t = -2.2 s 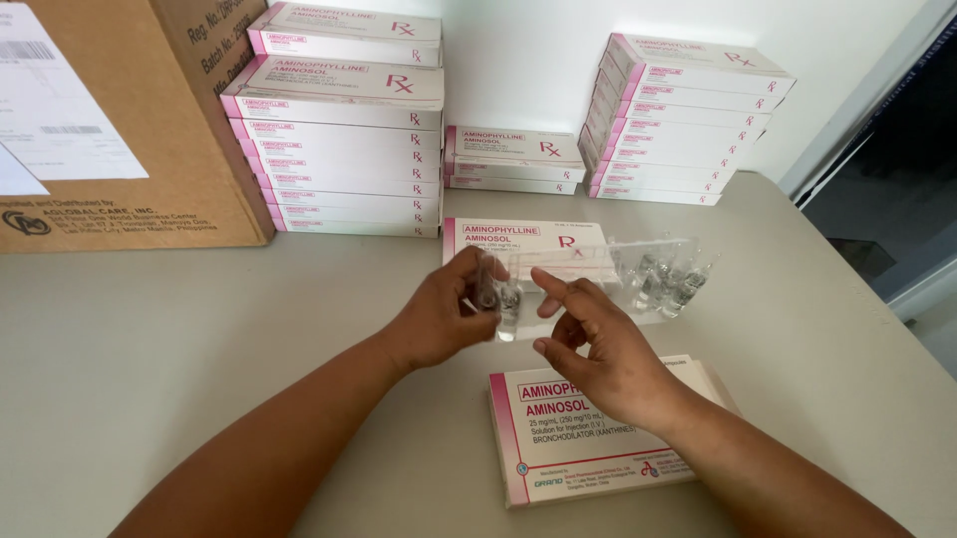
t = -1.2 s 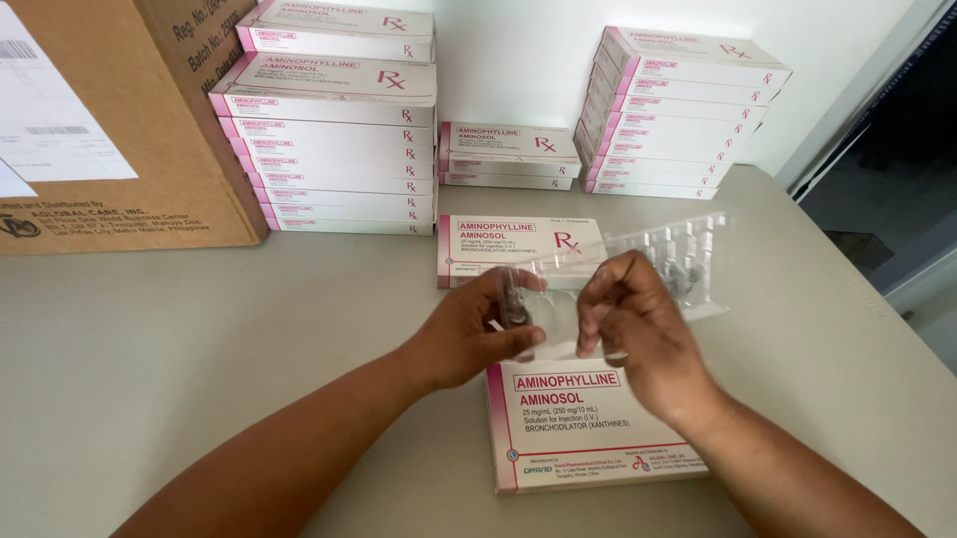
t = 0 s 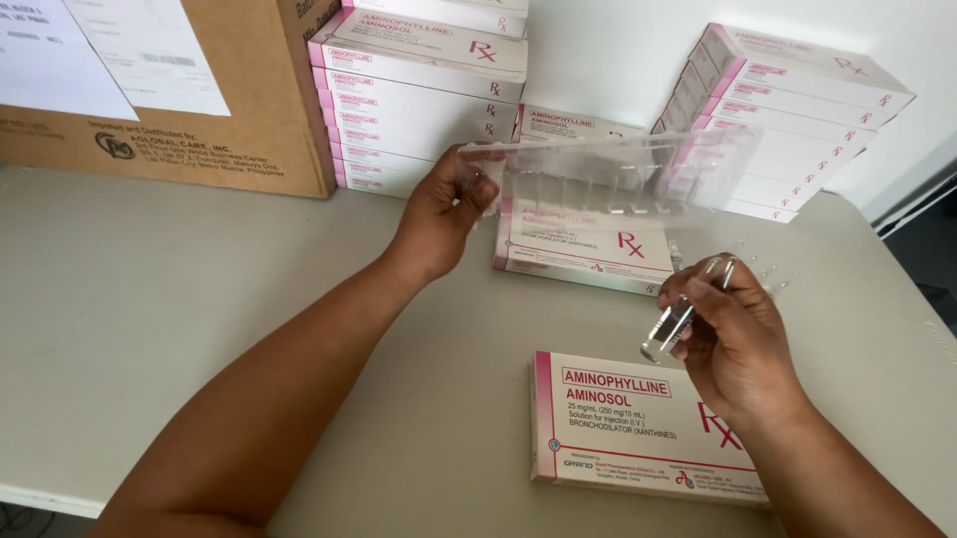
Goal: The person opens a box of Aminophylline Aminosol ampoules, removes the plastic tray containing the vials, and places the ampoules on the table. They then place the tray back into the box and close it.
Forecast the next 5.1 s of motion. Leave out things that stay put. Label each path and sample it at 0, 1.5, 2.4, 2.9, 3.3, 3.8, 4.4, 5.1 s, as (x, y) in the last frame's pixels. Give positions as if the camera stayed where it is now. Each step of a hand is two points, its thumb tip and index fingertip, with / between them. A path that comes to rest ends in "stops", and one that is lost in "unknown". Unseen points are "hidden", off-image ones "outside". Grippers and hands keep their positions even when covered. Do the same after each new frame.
clear plastic ampoule tray: (606, 176) (627, 241) (588, 269) (590, 246) (571, 260) (567, 278) (568, 281) (571, 286)
glass ampoule: (668, 326) (697, 304) (664, 297) (696, 321) (659, 301) (639, 310) (644, 309) (649, 318)
glass ampoule: (703, 287) hidden hidden (724, 300) (710, 276) (693, 276) (708, 297) (637, 307)
left hand: (493, 185)/(501, 162) (533, 221)/(540, 206) (524, 221)/(519, 237) (503, 193)/(521, 199) (495, 209)/(508, 217) (493, 230)/(501, 237) (497, 232)/(504, 228) (500, 237)/(506, 233)
right hand: (697, 283)/(700, 291) (682, 279)/(693, 213) (670, 312)/(654, 254) (676, 304)/(713, 254) (664, 275)/(700, 243) (658, 277)/(671, 256) (712, 262)/(701, 268) (647, 287)/(651, 258)

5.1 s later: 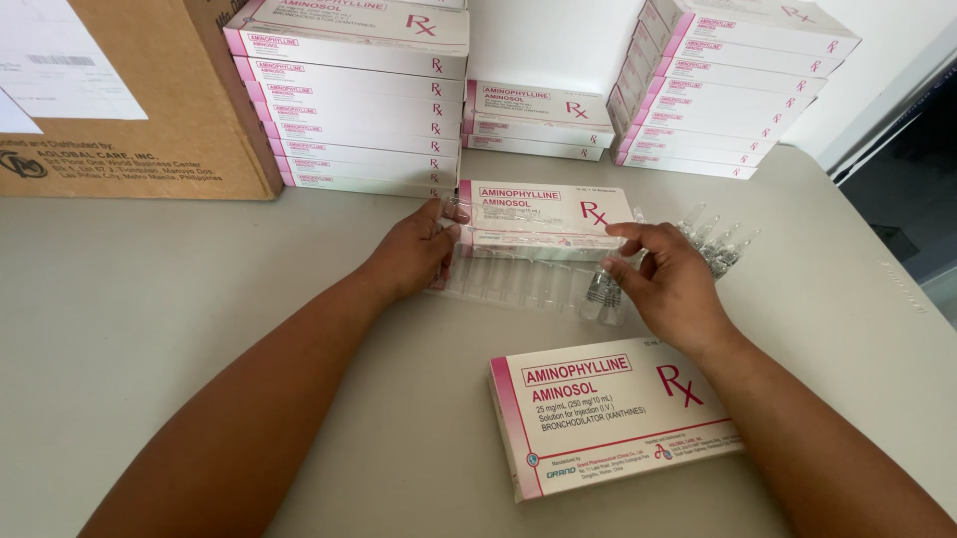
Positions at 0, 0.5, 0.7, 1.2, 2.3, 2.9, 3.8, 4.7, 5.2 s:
clear plastic ampoule tray: (534, 272) (535, 276) (533, 278) (536, 281) (539, 282) (538, 282) (539, 288) stops
glass ampoule: (613, 296) (609, 309) (609, 318) (614, 300) (619, 304) (619, 305) (619, 307) (627, 310) (632, 311)
glass ampoule: (600, 287) (591, 298) (591, 304) (595, 297) (600, 310) (598, 312) (601, 304) (612, 315) (613, 307)
glass ampoule: hidden hidden hidden hidden (604, 285) (581, 304) (582, 300) (594, 306) (593, 304)
glass ampoule: hidden hidden hidden hidden hidden (722, 258) (724, 263) (574, 301) (574, 302)
right hand: (608, 265)/(609, 236) (599, 289)/(609, 259) (584, 289)/(609, 264) (625, 259)/(650, 258) (640, 256)/(631, 238) (584, 292)/(592, 247) (742, 247)/(748, 241) (579, 279)/(594, 236) (728, 220)/(744, 185)

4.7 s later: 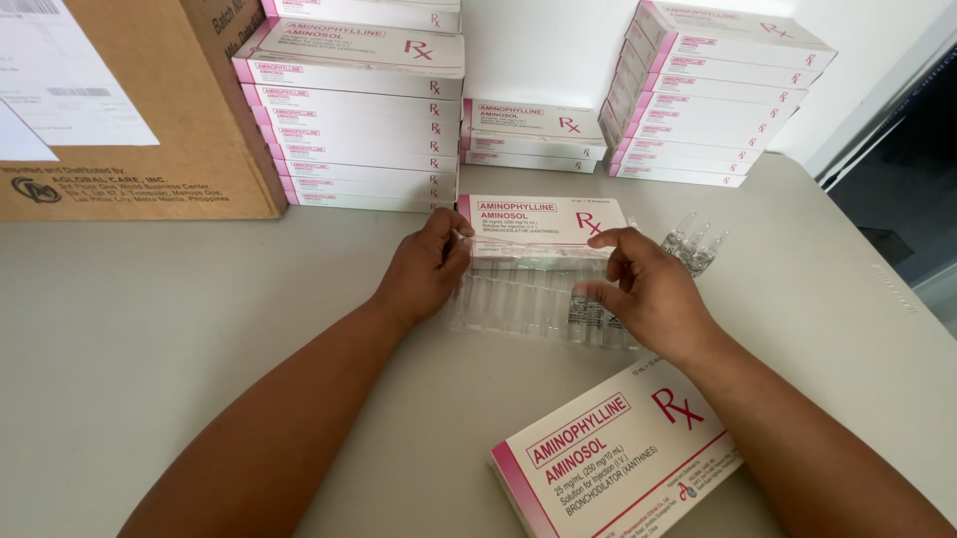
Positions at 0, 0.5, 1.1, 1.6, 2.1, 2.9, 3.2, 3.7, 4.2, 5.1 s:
clear plastic ampoule tray: (544, 299) (545, 300) (552, 304) (551, 305) (551, 305) (556, 305) (557, 306) (559, 308) (564, 308) (570, 306)
glass ampoule: (627, 318) (632, 319) (634, 320) hidden hidden (642, 319) (643, 318) hidden hidden (651, 314)
glass ampoule: (613, 323) (614, 315) (615, 317) hidden hidden (623, 316) (624, 316) hidden hidden (633, 314)
glass ampoule: (595, 315) (594, 313) (598, 315) (601, 325) (602, 321) (604, 315) (606, 315) hidden hidden (616, 314)
glass ampoule: (577, 311) (577, 312) (581, 313) (586, 321) (582, 310) (586, 315) (587, 314) (591, 324) (594, 320) (597, 314)
glass ampoule: hidden (697, 265) (726, 250) (570, 317) (563, 313) (567, 312) (568, 313) (577, 324) (578, 320) (580, 314)
glass ampoule: hidden hidden hidden (692, 272) (692, 272) (692, 272) (708, 262) (561, 321) stops
left hand: (469, 242)/(465, 238) (469, 247)/(466, 239) (472, 249)/(463, 248) (471, 246)/(464, 242) (470, 249)/(466, 244) (473, 251)/(466, 243) (473, 251)/(466, 245) (481, 259)/(475, 249) stops
right hand: (581, 289)/(594, 247) (721, 230)/(734, 197) (759, 233)/(757, 227) (584, 291)/(581, 273) (561, 319)/(570, 252) (714, 258)/(729, 248) (731, 245)/(747, 242) (580, 292)/(568, 279) (559, 322)/(574, 307) (702, 254)/(708, 240)

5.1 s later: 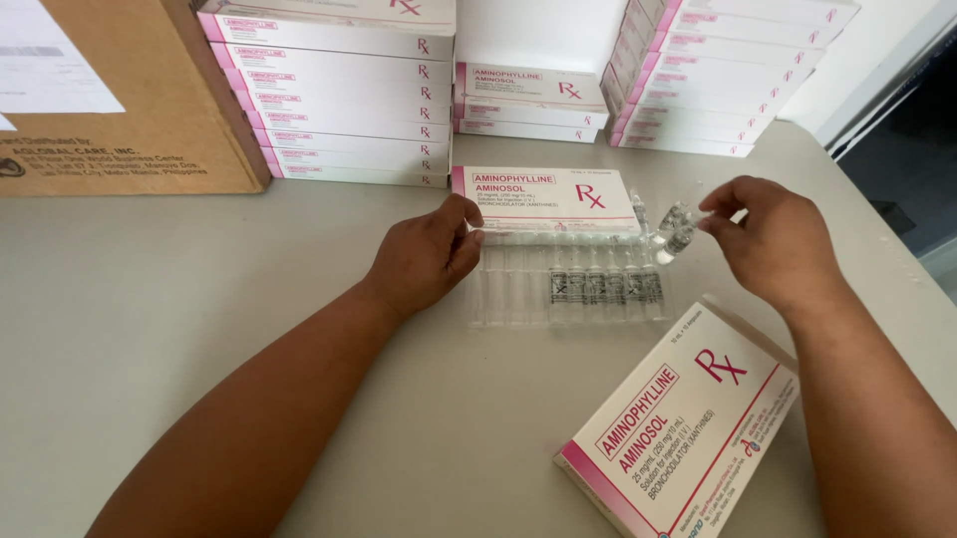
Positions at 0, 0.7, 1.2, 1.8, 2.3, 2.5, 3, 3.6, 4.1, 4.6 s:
clear plastic ampoule tray: (567, 279) (570, 286) (573, 284) (573, 284) (571, 285) (575, 287) (585, 287) stops
glass ampoule: (632, 287) hidden hidden (641, 289) (639, 291) (643, 294) (647, 292) (651, 290) (649, 297) (643, 297)
glass ampoule: (615, 287) hidden hidden (624, 290) (621, 293) (624, 295) (629, 294) (634, 292) (630, 299) (624, 299)
glass ampoule: (595, 287) hidden hidden (606, 291) (603, 293) (606, 297) (611, 296) (616, 294) (613, 300) (606, 300)
glass ampoule: (577, 287) (585, 295) (584, 291) (587, 291) (584, 294) (587, 301) (592, 298) (597, 295) (594, 303) (587, 302)
glass ampoule: (559, 287) (569, 294) (566, 288) (568, 292) (565, 295) (565, 302) (570, 300) (577, 297) (573, 304) (567, 302)
glass ampoule: (677, 241) (552, 295) (548, 289) (550, 293) (547, 297) (549, 300) (560, 303) (560, 298) (555, 303) (548, 302)
glass ampoule: hidden (680, 226) (680, 226) (680, 226) (688, 213) (582, 276) (538, 298) (539, 300) (534, 304) (540, 315)
glass ampoule: hidden (666, 221) (666, 221) (666, 221) (666, 221) (666, 221) (666, 221) (666, 221) (603, 263) (524, 312)
left hand: (479, 233)/(469, 219) (489, 245)/(478, 229) (489, 245)/(478, 229) (492, 246)/(481, 232) (489, 247)/(478, 233) (492, 252)/(481, 238) (503, 259)/(493, 238) (502, 257)/(492, 237) (500, 260)/(490, 239) (509, 273)/(496, 244)
right hand: (705, 224)/(711, 209) (566, 265)/(557, 244) (553, 311)/(552, 269) (703, 210)/(729, 186) (713, 202)/(725, 197) (624, 243)/(620, 234) (552, 297)/(571, 275) (694, 209)/(698, 174) (652, 225)/(654, 196) (533, 292)/(527, 249)

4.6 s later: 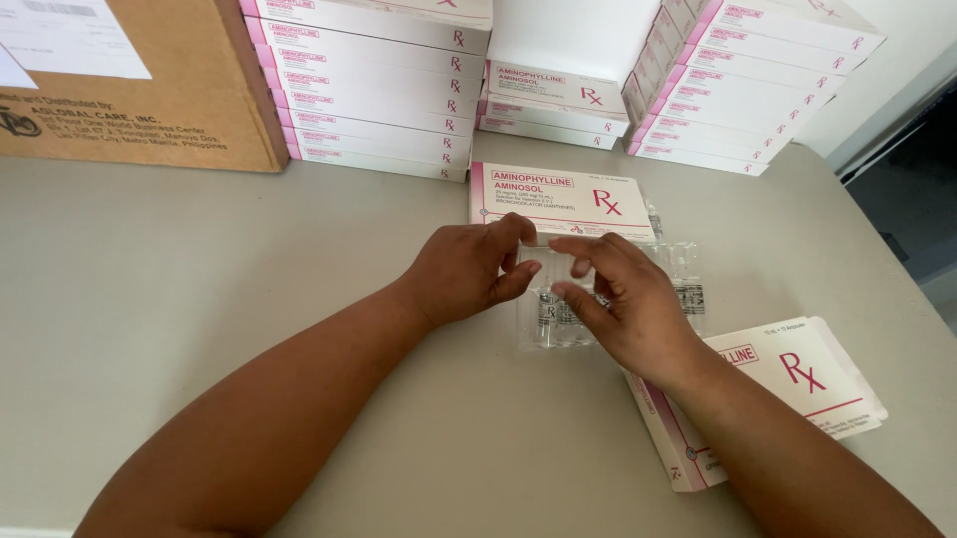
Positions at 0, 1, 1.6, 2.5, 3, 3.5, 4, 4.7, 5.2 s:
clear plastic ampoule tray: (610, 296) (584, 292) (584, 290) (626, 284) (614, 286) (592, 276) (642, 205) (713, 252) (704, 308)
pink and white Aminophylline box: (752, 399) (752, 399) (752, 399) (752, 399) (752, 399) (752, 399) (834, 406) (537, 301) (521, 307)
glass ampoule: (694, 299) (674, 303) (672, 305) (712, 289) (703, 296) (683, 304) (730, 256) (811, 262) (801, 304)
glass ampoule: (666, 303) (655, 303) (654, 304) (695, 291) (685, 295) (663, 301) (708, 248) (789, 263) (779, 307)
glass ampoule: (647, 304) (635, 303) (635, 303) (676, 292) (667, 291) (643, 297) (687, 240) (765, 263) (756, 310)
glass ampoule: (628, 303) (615, 301) (616, 301) (659, 288) (640, 291) (623, 293) (666, 231) (741, 263) (734, 314)
glass ampoule: (609, 303) (595, 301) (596, 300) hidden hidden (603, 290) (646, 221) (717, 262) (712, 317)
glass ampoule: (589, 303) (575, 299) (576, 299) hidden hidden (583, 286) (625, 211) (694, 261) (690, 320)
glass ampoule: (570, 301) (555, 298) (554, 297) hidden hidden (562, 283) (606, 201) (671, 260) (668, 323)
glass ampoule: (565, 314) (540, 296) (538, 295) (558, 294) (570, 293) (546, 279) (595, 190) (663, 260) (656, 328)
glass ampoule: (546, 309) (514, 296) (512, 294) (534, 293) (546, 292) (520, 274) (566, 180) (627, 258) (624, 329)
glass ampoule: (655, 223) (667, 237) (671, 243) (547, 291) (528, 291) (501, 271) (549, 171) (606, 257) (607, 331)
left hand: (533, 269)/(522, 240) (493, 239)/(492, 228) (493, 237)/(491, 227) (537, 241)/(532, 244) (540, 246)/(528, 222) (518, 231)/(521, 209) (729, 452)/(723, 354) (438, 367)/(458, 302) (407, 351)/(463, 296)
right hand: (558, 290)/(555, 247) (668, 255)/(657, 207) (669, 255)/(677, 221) (545, 311)/(553, 248) (556, 332)/(543, 269) (674, 261)/(665, 253) (756, 193)/(731, 200) (809, 200)/(778, 216) (769, 238)/(745, 249)

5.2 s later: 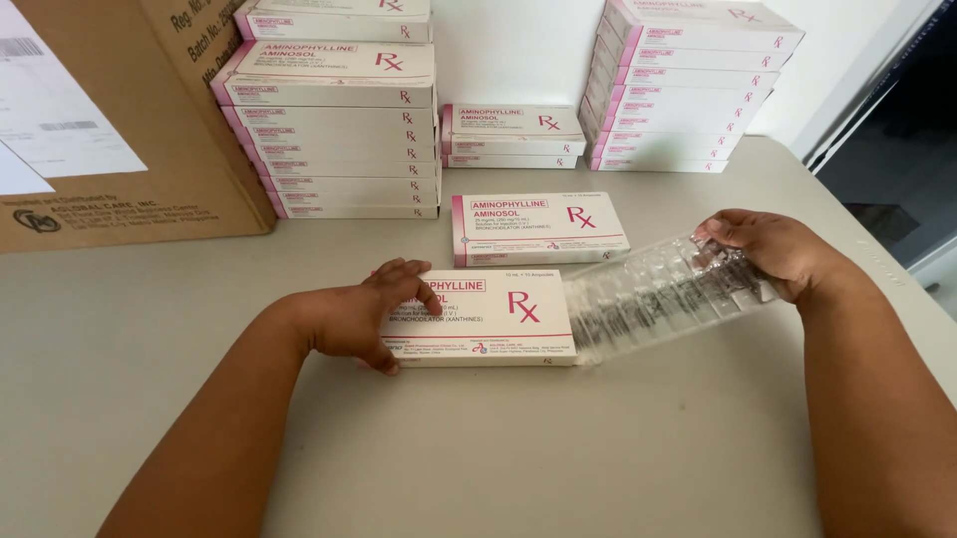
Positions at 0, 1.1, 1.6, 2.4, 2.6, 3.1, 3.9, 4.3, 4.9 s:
pink and white Aminophylline box: (473, 317) (503, 318) (500, 317) (495, 289) (489, 279) (487, 276) (485, 263) stops
left hand: (384, 373)/(430, 316) (419, 351)/(388, 325) (388, 348)/(372, 287) (405, 287)/(398, 233) (396, 272)/(395, 215) (389, 266)/(391, 212) (391, 262)/(386, 210) stops
right hand: (713, 220)/(697, 234) (594, 300)/(597, 303) (630, 316)/(639, 316) (592, 281)/(594, 262) (592, 273)/(581, 263) (593, 282)/(576, 258) (597, 245)/(603, 197) (595, 246)/(591, 216) (591, 258)/(584, 213)

